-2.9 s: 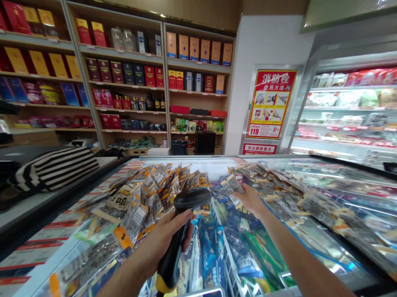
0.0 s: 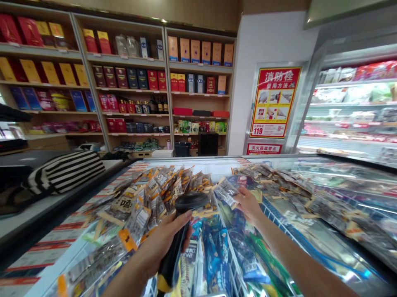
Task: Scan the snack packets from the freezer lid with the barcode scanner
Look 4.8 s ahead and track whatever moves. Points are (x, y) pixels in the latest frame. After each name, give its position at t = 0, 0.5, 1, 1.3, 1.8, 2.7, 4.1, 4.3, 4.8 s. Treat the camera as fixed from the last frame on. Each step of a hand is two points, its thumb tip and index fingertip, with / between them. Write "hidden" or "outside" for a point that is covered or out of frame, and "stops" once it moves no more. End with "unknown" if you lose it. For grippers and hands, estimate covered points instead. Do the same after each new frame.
black and yellow barcode scanner: (179, 233) (181, 235) (180, 234) (180, 234) (180, 234) (188, 237) (185, 241) (184, 237) (187, 240)
clear and orange snack packet: hidden hidden hidden hidden hidden hidden (240, 186) (235, 190) (232, 194)
left hand: (193, 211)/(191, 226) (194, 214)/(194, 229) (193, 213)/(194, 228) (190, 211)/(192, 225) (190, 212)/(193, 224) (198, 220)/(195, 242) (200, 225)/(196, 243) (195, 222)/(194, 241) (196, 222)/(198, 236)
right hand: (235, 197)/(235, 193) (227, 198)/(225, 196) (229, 197)/(230, 194) (229, 197)/(230, 194) (229, 196)/(229, 194) (225, 194)/(226, 194) (240, 187)/(238, 184) (236, 193)/(234, 190) (232, 199)/(229, 192)

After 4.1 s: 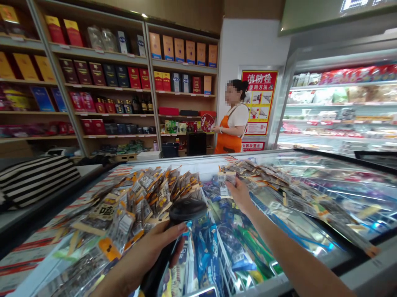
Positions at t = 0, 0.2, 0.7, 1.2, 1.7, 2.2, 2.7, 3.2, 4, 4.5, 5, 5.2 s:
black and yellow barcode scanner: (172, 242) (171, 238) (174, 240) (173, 238) (173, 238) (168, 231) (170, 233) (173, 236) stops
clear and orange snack packet: (226, 183) (222, 187) (219, 191) (220, 191) (221, 190) (201, 196) hidden hidden hidden hidden hidden hidden
clear and orange snack packet: hidden hidden hidden hidden hidden hidden (241, 187) (232, 197) (225, 187) stops
left hand: (187, 223)/(183, 242) (182, 221)/(181, 241) (183, 221)/(185, 234) (180, 219)/(184, 233) (179, 218)/(187, 231) (177, 212)/(180, 230) (180, 213)/(181, 233) (184, 216)/(183, 234) (182, 219)/(186, 233) (182, 221)/(186, 240) (180, 220)/(183, 234) (179, 220)/(185, 231)
right hand: (227, 183)/(225, 181) (223, 189)/(221, 187) (220, 196)/(216, 189) (219, 195)/(216, 189) (221, 196)/(218, 193) (203, 186)/(206, 182) (237, 186)/(239, 184) (234, 201)/(235, 193) (224, 189)/(225, 183) stops

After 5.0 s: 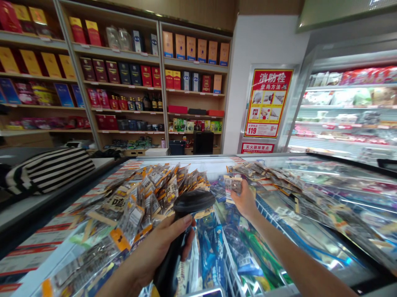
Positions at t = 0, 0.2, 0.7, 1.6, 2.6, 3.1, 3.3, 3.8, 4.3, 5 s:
black and yellow barcode scanner: (180, 233) (181, 233) (183, 234) (181, 231) (180, 227) (180, 222) (182, 216) (188, 228) (185, 228) (186, 233)
clear and orange snack packet: (233, 188) (234, 188) (233, 188) (234, 188) (208, 193) hidden hidden hidden hidden hidden
clear and orange snack packet: hidden hidden hidden hidden hidden (237, 170) (237, 171) (239, 190) (229, 189) (236, 198)
left hand: (189, 218)/(192, 231) (189, 218)/(194, 229) (190, 220)/(195, 231) (188, 218)/(196, 226) (188, 212)/(191, 223) (188, 211)/(188, 232) (189, 212)/(190, 227) (198, 216)/(197, 237) (195, 216)/(197, 230) (196, 218)/(198, 234)
right hand: (234, 191)/(234, 184) (235, 191)/(235, 183) (235, 193)/(235, 184) (238, 192)/(237, 180) (214, 185)/(214, 181) (227, 175)/(230, 170) (242, 173)/(243, 169) (244, 191)/(247, 187) (232, 192)/(231, 184) (243, 195)/(236, 188)

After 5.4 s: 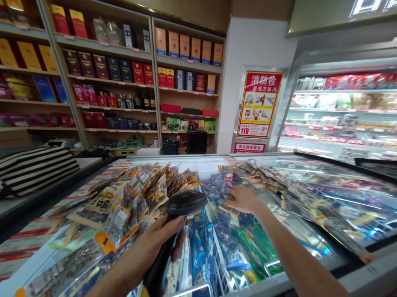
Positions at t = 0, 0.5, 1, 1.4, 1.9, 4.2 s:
black and yellow barcode scanner: (172, 236) (185, 223) (182, 224) (182, 221) (182, 223) hidden
clear and orange snack packet: (230, 207) (239, 219) (231, 213) (222, 186) (225, 185) hidden
left hand: (183, 218)/(183, 239) (196, 199)/(196, 213) (191, 205)/(194, 218) (190, 205)/(195, 215) (190, 205)/(195, 223) unknown
right hand: (226, 203)/(227, 199) (238, 211)/(228, 204) (233, 217)/(230, 207) (225, 191)/(224, 185) (227, 190)/(226, 186) (216, 184)/(219, 178)

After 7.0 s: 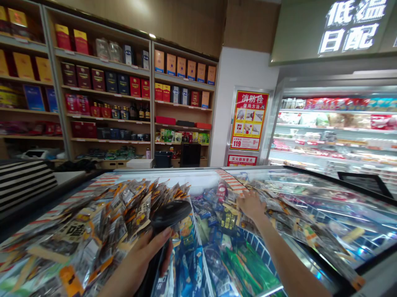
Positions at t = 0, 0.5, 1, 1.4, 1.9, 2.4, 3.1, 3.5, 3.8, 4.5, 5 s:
black and yellow barcode scanner: (160, 242) (167, 247) (165, 252) (165, 253) (166, 253) (166, 253) (162, 248) (162, 252) (162, 258) (165, 253) (165, 252)
clear and orange snack packet: (239, 200) (230, 204) (208, 227) (217, 207) (217, 204) (218, 205) (207, 210) hidden hidden hidden hidden
left hand: (172, 229)/(173, 251) (177, 231)/(175, 255) (178, 233)/(177, 259) (179, 234)/(178, 258) (178, 234)/(177, 258) (177, 234)/(178, 261) (172, 230)/(176, 255) (172, 231)/(175, 249) (175, 233)/(178, 252) (176, 234)/(177, 257) (176, 234)/(178, 258)
right hand: (236, 199)/(239, 193) (241, 202)/(238, 200) (212, 217)/(215, 216) (218, 205)/(219, 203) (220, 203)/(221, 196) (220, 205)/(220, 199) (210, 202)/(213, 192) (204, 193)/(209, 190) (228, 198)/(228, 194) (219, 203)/(222, 198) (225, 201)/(225, 196)

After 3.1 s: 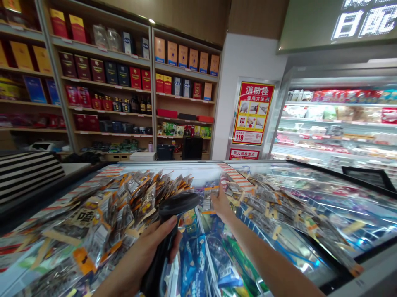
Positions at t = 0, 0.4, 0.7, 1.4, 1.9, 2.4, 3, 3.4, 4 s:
black and yellow barcode scanner: (167, 233) (167, 237) (168, 242) (170, 238) (171, 236) (171, 237) (167, 235) (166, 233) (170, 236)
clear and orange snack packet: hidden hidden (227, 189) (222, 191) (227, 192) (216, 196) (209, 197) (192, 191) hidden
right hand: (212, 192)/(215, 184) (206, 184)/(211, 181) (230, 190)/(229, 186) (221, 194)/(224, 190) (227, 192)/(227, 187) (217, 198)/(216, 191) (210, 193)/(212, 185) (190, 187)/(200, 185) (231, 192)/(237, 190)

